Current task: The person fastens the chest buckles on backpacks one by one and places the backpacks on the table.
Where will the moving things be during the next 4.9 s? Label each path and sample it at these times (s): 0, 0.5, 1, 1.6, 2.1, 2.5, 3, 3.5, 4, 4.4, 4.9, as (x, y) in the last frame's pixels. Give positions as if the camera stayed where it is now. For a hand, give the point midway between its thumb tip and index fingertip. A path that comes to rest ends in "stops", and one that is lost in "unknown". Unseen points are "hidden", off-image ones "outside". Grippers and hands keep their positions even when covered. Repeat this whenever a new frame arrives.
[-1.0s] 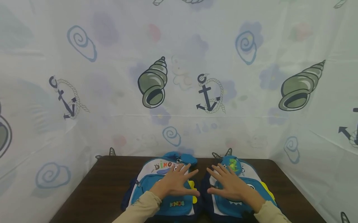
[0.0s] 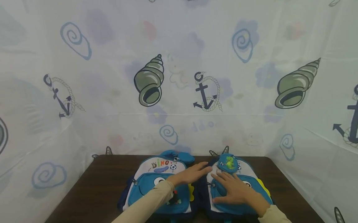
blue dinosaur backpack: (237, 189) (237, 189) (237, 189) (237, 186) (237, 184) (236, 184) (234, 182) (234, 180) (233, 179) (231, 172) (236, 173)
left hand: (205, 165) (206, 158) (207, 164) (207, 169) (207, 166) (206, 159) (207, 148) (211, 141) (217, 139) (227, 133) (233, 135)
right hand: (207, 186) (208, 190) (207, 196) (208, 197) (207, 194) (209, 186) (212, 176) (219, 166) (222, 162) (230, 155) (237, 156)

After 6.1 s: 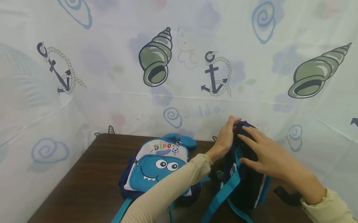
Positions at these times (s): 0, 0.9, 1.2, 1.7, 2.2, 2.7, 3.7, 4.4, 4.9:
blue dinosaur backpack: (248, 166) (248, 165) (249, 166) (252, 166) (256, 167) (260, 167) (266, 169) (262, 171) (255, 174)
left hand: (231, 118) (231, 159) (233, 160) (237, 162) (242, 164) (245, 168) (248, 182) (244, 182) (237, 181)
right hand: (234, 148) (233, 149) (236, 148) (243, 151) (251, 152) (261, 153) (276, 167) (275, 175) (273, 181)

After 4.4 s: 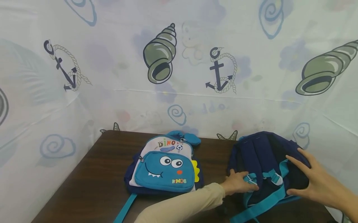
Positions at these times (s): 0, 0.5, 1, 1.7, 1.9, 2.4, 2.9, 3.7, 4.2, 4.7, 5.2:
blue dinosaur backpack: (267, 170) (260, 172) (255, 172) (249, 172) (246, 172) (241, 172) stops
left hand: (248, 180) (242, 179) (240, 181) (237, 182) (235, 183) (229, 183) (230, 183) (227, 171) (224, 174) (228, 171) (232, 168)
right hand: (281, 174) (278, 180) (275, 183) (264, 190) (261, 191) (254, 191) (256, 191) (240, 180) (236, 181) (243, 178) (248, 172)

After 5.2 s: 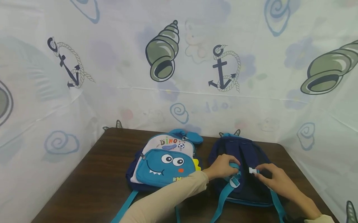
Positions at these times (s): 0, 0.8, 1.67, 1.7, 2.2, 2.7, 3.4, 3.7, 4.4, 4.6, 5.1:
left hand: (234, 168) (241, 164) (233, 162) (233, 162) (238, 163) (241, 164) (244, 166) stops
right hand: (249, 172) (255, 170) (264, 164) (264, 164) (258, 166) (253, 166) (251, 168) stops

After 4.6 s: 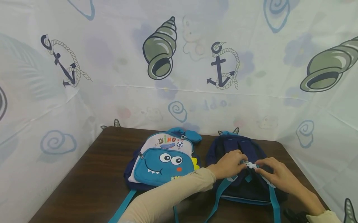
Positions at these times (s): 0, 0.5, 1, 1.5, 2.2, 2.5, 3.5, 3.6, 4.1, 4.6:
left hand: (242, 164) (242, 165) (241, 161) (242, 163) (237, 169) (232, 168) (193, 163) (190, 162) (171, 162) (155, 160)
right hand: (250, 168) (249, 168) (248, 167) (247, 169) (242, 168) (238, 164) (219, 163) (216, 163) (196, 166) (178, 169)

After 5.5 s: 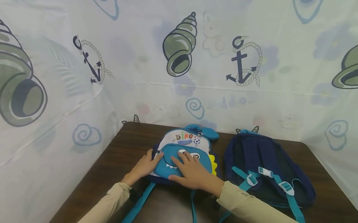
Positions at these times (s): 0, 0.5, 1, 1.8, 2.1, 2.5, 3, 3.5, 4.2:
blue dinosaur backpack: (183, 159) (183, 159) (183, 157) (183, 148) (183, 147) (186, 147) (190, 148) (191, 148) (201, 148)
left hand: (153, 152) (153, 150) (154, 144) (168, 118) (178, 113) (185, 113) (190, 112) (189, 114) (167, 142)

